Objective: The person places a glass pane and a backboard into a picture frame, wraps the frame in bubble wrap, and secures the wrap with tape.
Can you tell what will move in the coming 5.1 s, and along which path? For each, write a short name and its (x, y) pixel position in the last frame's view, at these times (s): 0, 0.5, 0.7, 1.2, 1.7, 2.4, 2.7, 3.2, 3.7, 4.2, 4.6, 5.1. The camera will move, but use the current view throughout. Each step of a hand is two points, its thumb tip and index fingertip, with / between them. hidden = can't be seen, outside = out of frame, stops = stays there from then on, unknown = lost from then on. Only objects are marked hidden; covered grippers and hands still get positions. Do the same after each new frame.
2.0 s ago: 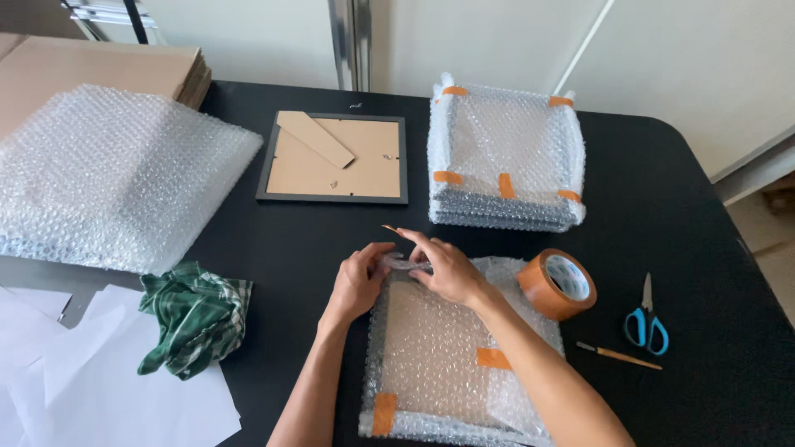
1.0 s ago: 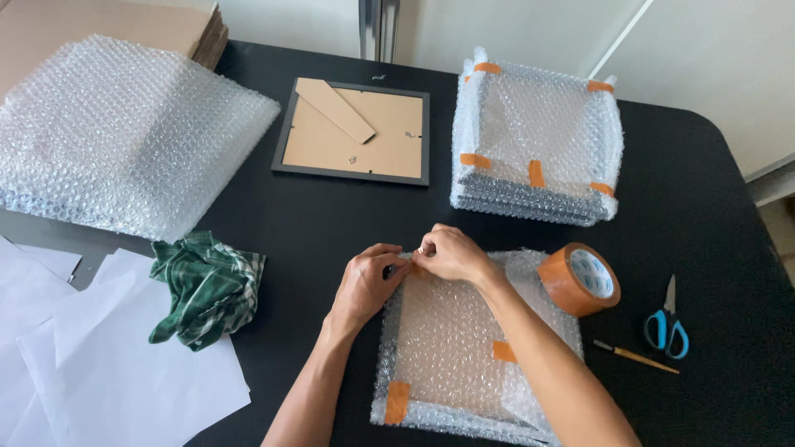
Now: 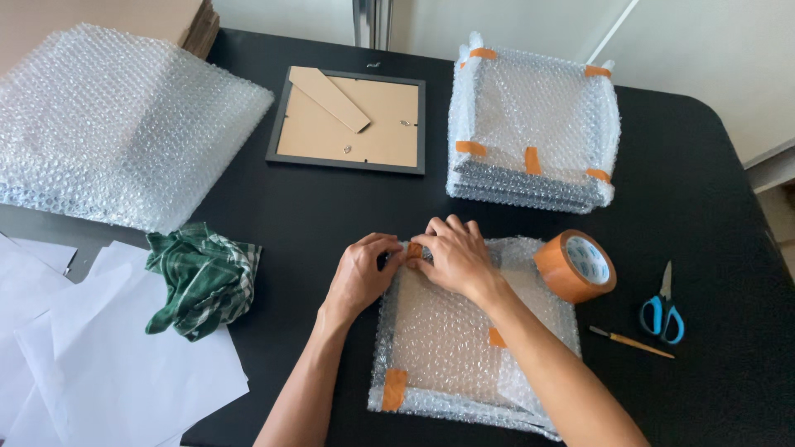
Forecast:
roll of orange packing tape: (575, 266) (575, 266) (575, 266) (577, 263) (588, 254) (601, 261) (601, 262) (612, 268) (608, 277) (600, 281) stops
blue-handled scissors: (663, 304) (663, 304) (663, 304) (663, 304) (663, 304) (663, 304) (663, 304) (663, 304) (663, 304) (664, 304) (686, 255) (650, 259)
short strip of orange tape: hidden hidden hidden hidden hidden hidden hidden (573, 248) (555, 254) stops
left hand: (402, 254)/(404, 247) (410, 258)/(408, 247) (413, 269)/(407, 245) (416, 261)/(408, 226) (582, 267)/(584, 228) (577, 240)/(574, 238) (568, 241)/(565, 240) (566, 245)/(560, 245) (544, 248)/(545, 249) (528, 250)/(544, 247) stops
right hand: (415, 265)/(416, 248) (431, 284)/(433, 244) (471, 274)/(475, 240) (551, 280)/(570, 271) (567, 274)/(587, 272) (571, 270)/(593, 268) (579, 264)/(598, 269) (573, 266)/(597, 269) (564, 279)/(588, 276) (659, 323)/(676, 323) (694, 292)/(709, 261) (670, 285)/(661, 246)

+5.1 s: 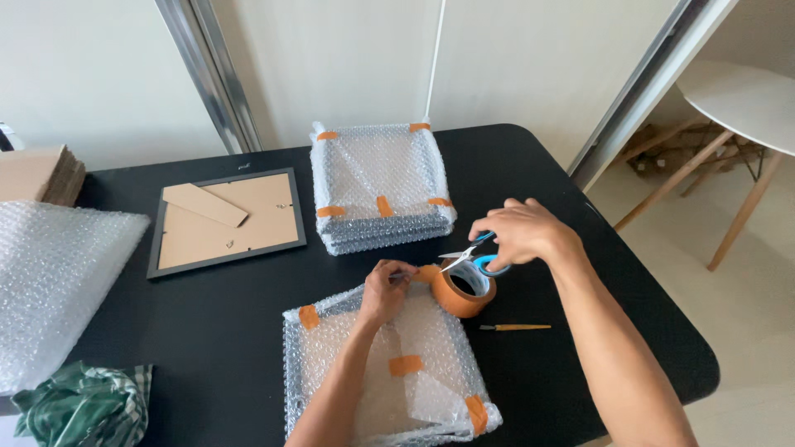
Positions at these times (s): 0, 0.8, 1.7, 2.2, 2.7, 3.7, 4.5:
roll of orange packing tape: (463, 286) (463, 286) (463, 286) (463, 286) (463, 286) (498, 263) (497, 264)
blue-handled scissors: (472, 255) (447, 257) (448, 264) (451, 264) (537, 276) (532, 290) (532, 290)
short strip of orange tape: (424, 273) (421, 272) (418, 270) (402, 259) (406, 257) (409, 261) (442, 256)
left hand: (406, 279)/(416, 272) (418, 273)/(414, 275) (415, 270)/(411, 273) (403, 262)/(398, 265) (406, 269)/(401, 262) (406, 274)/(385, 233) (405, 278)/(391, 255)
right hand: (490, 270)/(479, 242) (458, 261)/(444, 246) (461, 286)/(454, 249) (467, 289)/(456, 250) (527, 290)/(541, 284) (469, 279)/(478, 261) (437, 262)/(440, 253)

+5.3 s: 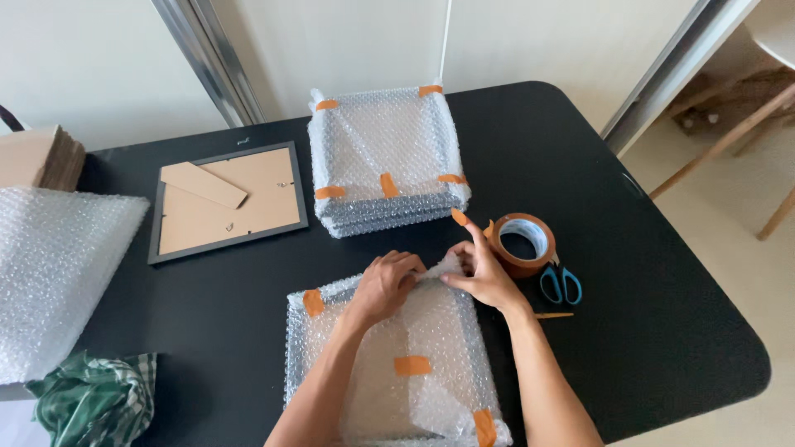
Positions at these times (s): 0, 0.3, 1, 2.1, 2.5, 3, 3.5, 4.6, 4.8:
short strip of orange tape: (460, 217) (444, 229) (437, 256) (440, 286) stops
left hand: (415, 279)/(420, 277) (410, 278)/(413, 275) (424, 300)/(427, 288) (418, 305)/(428, 294) (421, 305)/(429, 293) (420, 304)/(431, 293) (423, 302)/(431, 295) (417, 302)/(436, 296) (420, 309)/(441, 303)
right hand: (443, 281)/(463, 223) (439, 281)/(441, 225) (454, 293)/(437, 254) (433, 271)/(444, 290) (427, 270)/(452, 279) (436, 262)/(450, 287) (440, 268)/(451, 274) (441, 280)/(444, 277) (441, 280)/(443, 277)

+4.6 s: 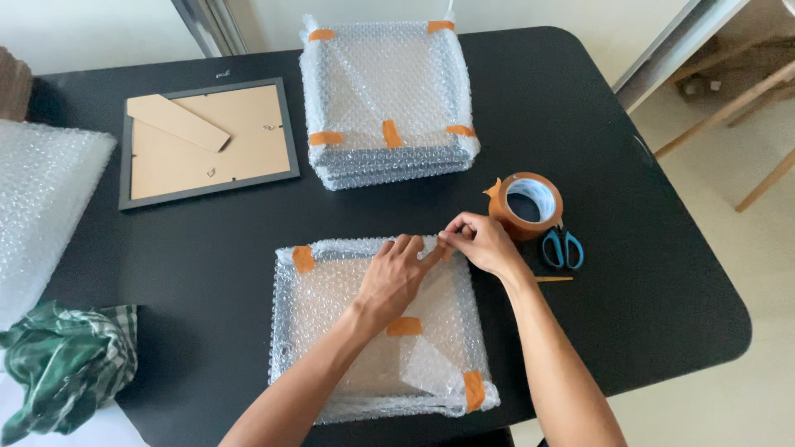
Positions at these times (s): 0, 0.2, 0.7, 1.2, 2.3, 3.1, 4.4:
bubble-wrapped picture frame: (380, 327) (380, 327) (380, 327) (380, 327) (364, 294) (366, 232) (386, 78)
short strip of orange tape: (445, 250) (443, 248) (442, 246) (442, 243) (426, 208) stops
left hand: (418, 261)/(438, 255) (421, 268)/(443, 263) (420, 275)/(438, 266) (420, 280)/(437, 263) (260, 288)/(257, 263) (232, 203)/(281, 179) (344, 241)/(332, 223)
right hand: (444, 239)/(446, 236) (443, 239)/(445, 236) (438, 251)/(448, 238) (437, 254)/(447, 233) (468, 237)/(459, 214) (490, 206)/(476, 191) (384, 235)/(394, 242)

